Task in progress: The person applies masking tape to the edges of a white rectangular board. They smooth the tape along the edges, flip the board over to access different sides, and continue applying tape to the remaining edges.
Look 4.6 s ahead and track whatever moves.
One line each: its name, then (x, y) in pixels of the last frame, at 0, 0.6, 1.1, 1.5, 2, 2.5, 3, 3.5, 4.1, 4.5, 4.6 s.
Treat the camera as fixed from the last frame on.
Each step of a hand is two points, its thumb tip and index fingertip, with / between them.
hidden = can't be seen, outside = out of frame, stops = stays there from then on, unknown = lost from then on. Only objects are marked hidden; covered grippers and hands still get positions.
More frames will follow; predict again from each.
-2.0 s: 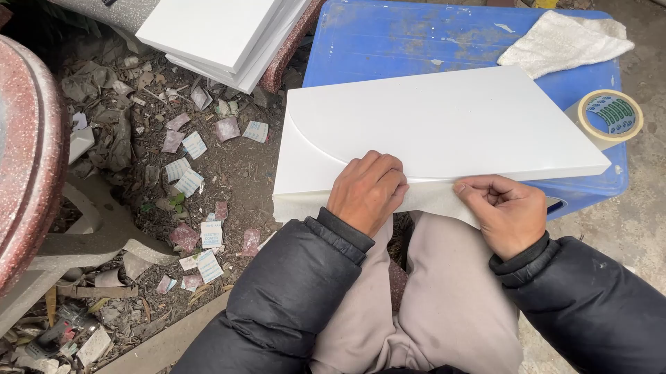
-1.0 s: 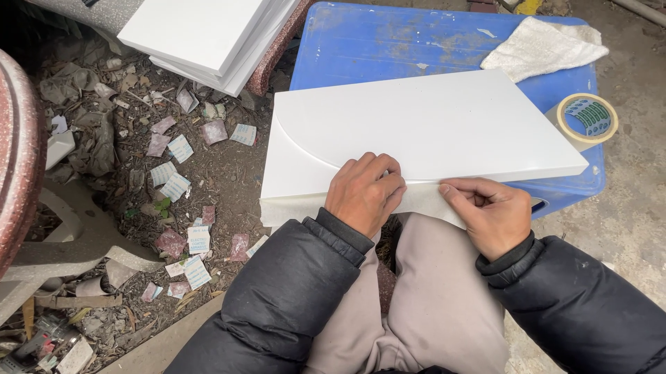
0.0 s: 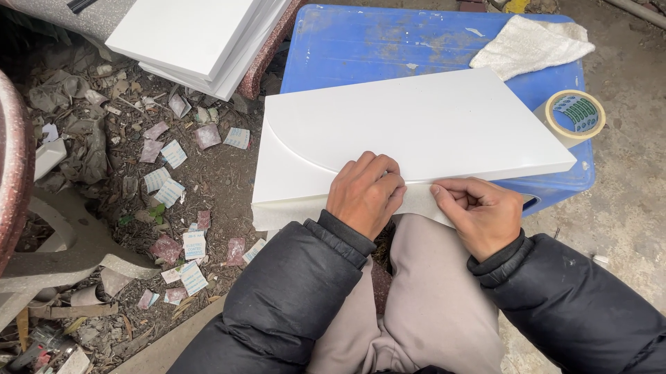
strip of masking tape: (406, 201) (399, 200) (402, 200) (406, 201) (408, 200) (411, 200) (413, 201) (415, 201) (419, 202) stops
left hand: (397, 186)/(397, 190) (385, 191)/(384, 190) (391, 189)/(390, 191) (395, 189)/(395, 190) (398, 188)/(399, 191) (401, 188)/(402, 191) (403, 187)/(404, 191) (407, 187)/(407, 191) (412, 187)/(413, 191) stops

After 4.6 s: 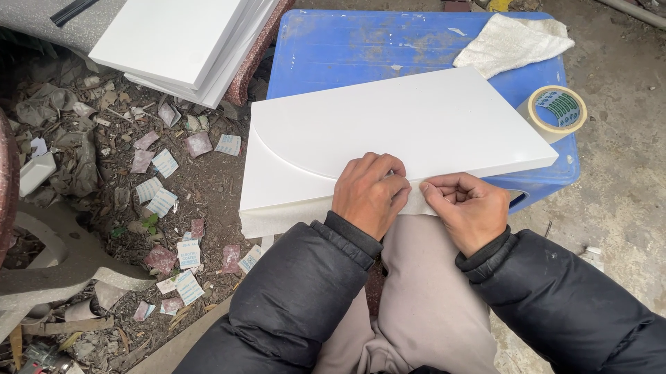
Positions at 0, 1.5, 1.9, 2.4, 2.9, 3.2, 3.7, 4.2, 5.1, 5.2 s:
strip of masking tape: (409, 203) (411, 204) (414, 204) (414, 205) (401, 201) (358, 204) (337, 206) (303, 213) (349, 204) (349, 204)
left hand: (401, 188)/(404, 191) (411, 183)/(406, 177) (411, 183)/(405, 177) (414, 181)/(404, 177) (390, 185)/(388, 182) (324, 192)/(313, 195) (259, 197)/(259, 195) (289, 198)/(286, 193) (224, 205)/(225, 175) (245, 208)/(234, 170)
right hand: (425, 183)/(430, 181) (427, 183)/(432, 181) (427, 185)/(433, 181) (431, 186)/(434, 183) (456, 169)/(459, 176) (465, 164)/(465, 167) (379, 207)/(373, 187) (309, 198)/(308, 193) (515, 124)/(514, 125) (595, 149)/(585, 171)

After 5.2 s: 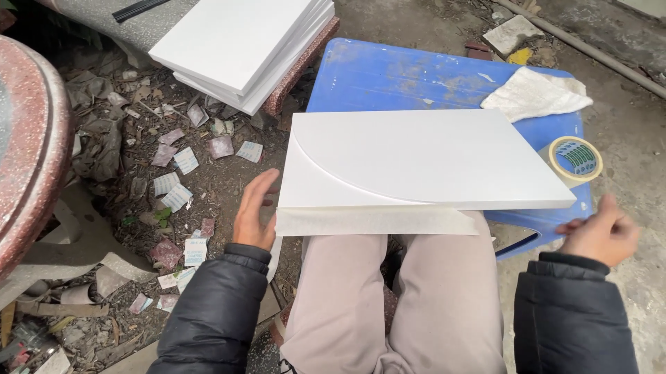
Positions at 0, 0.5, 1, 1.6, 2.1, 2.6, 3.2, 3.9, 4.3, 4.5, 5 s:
white rectangular board with curved groove: (411, 157) (429, 160) (435, 153) (447, 158) (429, 156) (430, 154) (429, 154) (431, 149) (441, 148) stops
strip of masking tape: (377, 220) (385, 205) (392, 193) (406, 198) (397, 191) (397, 192) (397, 189) (394, 187) (402, 180) (405, 181) (352, 182)
left hand: (277, 210)/(276, 173) (310, 217)/(289, 167) (294, 191)/(288, 165) (332, 175)/(328, 175) (301, 181)/(299, 177) (297, 191)/(294, 178) (274, 192)/(284, 174) (253, 159)/(277, 158) (305, 173)/(304, 167) (346, 179)/(338, 169) (449, 149)/(445, 152)
right hand: (611, 198)/(600, 218) (550, 158)/(545, 177) (509, 177)/(515, 133) (507, 179)/(513, 150) (521, 167)/(514, 150) (529, 170)/(515, 151) (513, 176)/(516, 149) (506, 171)/(510, 144) (504, 164)/(513, 140) stops

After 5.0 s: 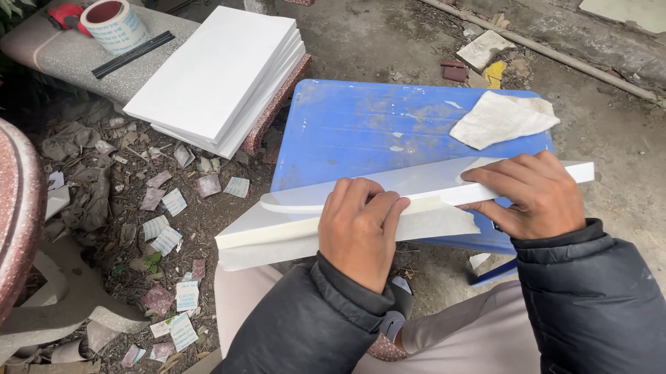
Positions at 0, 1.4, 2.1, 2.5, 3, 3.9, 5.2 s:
white rectangular board with curved groove: (401, 191) (382, 206) (390, 194) (393, 191) (391, 189) (390, 191) (382, 162)
strip of masking tape: (312, 237) (357, 251) (344, 231) (343, 220) (343, 221) (336, 210) (339, 159)
left hand: (402, 198)/(398, 201) (251, 262)/(250, 254) (462, 238)/(451, 195) (434, 234)/(453, 209) (454, 179)/(448, 185) (465, 181)/(442, 177) (295, 198)/(261, 175)
right hand: (461, 200)/(467, 178) (474, 227)/(471, 196) (466, 204)/(466, 178) (466, 196)/(467, 172) (469, 198)/(466, 168) (466, 191)/(461, 155) (469, 148)/(458, 122)

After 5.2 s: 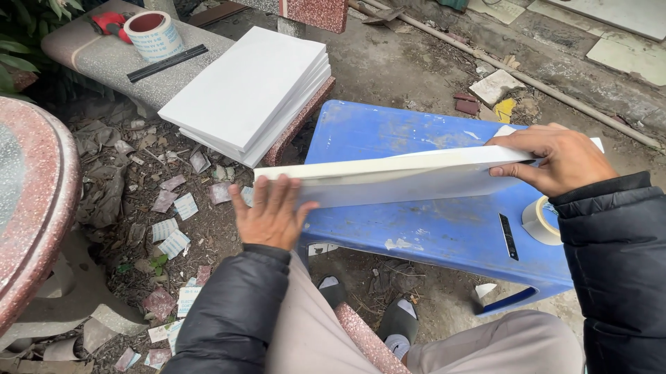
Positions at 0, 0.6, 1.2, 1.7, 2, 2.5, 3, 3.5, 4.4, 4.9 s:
white rectangular board with curved groove: (411, 179) (416, 173) (417, 164) (414, 166) (416, 171) (430, 209) (415, 230) (408, 236) stops
strip of masking tape: (369, 172) (382, 156) (360, 143) (363, 145) (354, 162) (369, 223) (369, 273) (315, 280) (355, 284) (357, 284)
left hand: (322, 207)/(296, 181) (381, 169)/(354, 126) (308, 149)/(295, 127) (355, 179)/(348, 140) (305, 185)/(300, 162) (276, 230)/(271, 222) (272, 280)/(272, 269) (420, 275)/(398, 273) (290, 275)/(286, 273) (255, 271)/(271, 267)
right hand: (495, 173)/(485, 148) (486, 161)/(476, 127) (401, 148)/(402, 117) (387, 149)/(380, 120) (402, 167)/(388, 152) (467, 225)/(473, 211) (472, 272)/(461, 240) (460, 286)/(453, 250) (456, 291)/(453, 256) (454, 288)/(450, 256)

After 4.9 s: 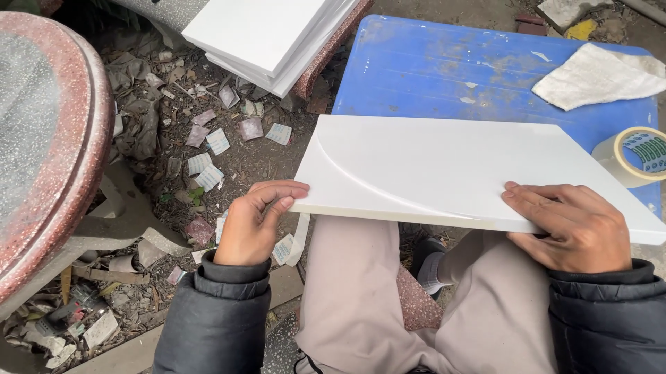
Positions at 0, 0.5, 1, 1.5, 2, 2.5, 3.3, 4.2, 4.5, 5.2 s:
white rectangular board with curved groove: (458, 169) (457, 168) (455, 166) (448, 168) (448, 168) (449, 167) (437, 168) (414, 154) (434, 153) (434, 153)
cream masking tape roll: (635, 157) (635, 157) (635, 157) (635, 157) (635, 157) (635, 157) (635, 157) (629, 154) (614, 146) (527, 191)
strip of masking tape: (395, 217) (399, 217) (392, 214) (392, 214) (394, 214) (390, 214) (390, 212) (369, 198) stops
left hand: (289, 198)/(305, 196) (311, 199)/(308, 199) (285, 195)/(304, 193) (275, 191)/(297, 174) (273, 185)/(297, 193) (273, 200)/(296, 161) (306, 189)/(299, 180) (272, 162)/(235, 156) (525, 173)/(481, 96) (480, 174)/(469, 178)
right hand: (504, 227)/(505, 192) (501, 225)/(502, 192) (499, 227)/(502, 191) (496, 229)/(499, 191) (497, 227)/(500, 190) (488, 239)/(501, 191) (661, 177)/outside (610, 175)/(621, 162) (605, 177)/(612, 168) (510, 216)/(516, 205)

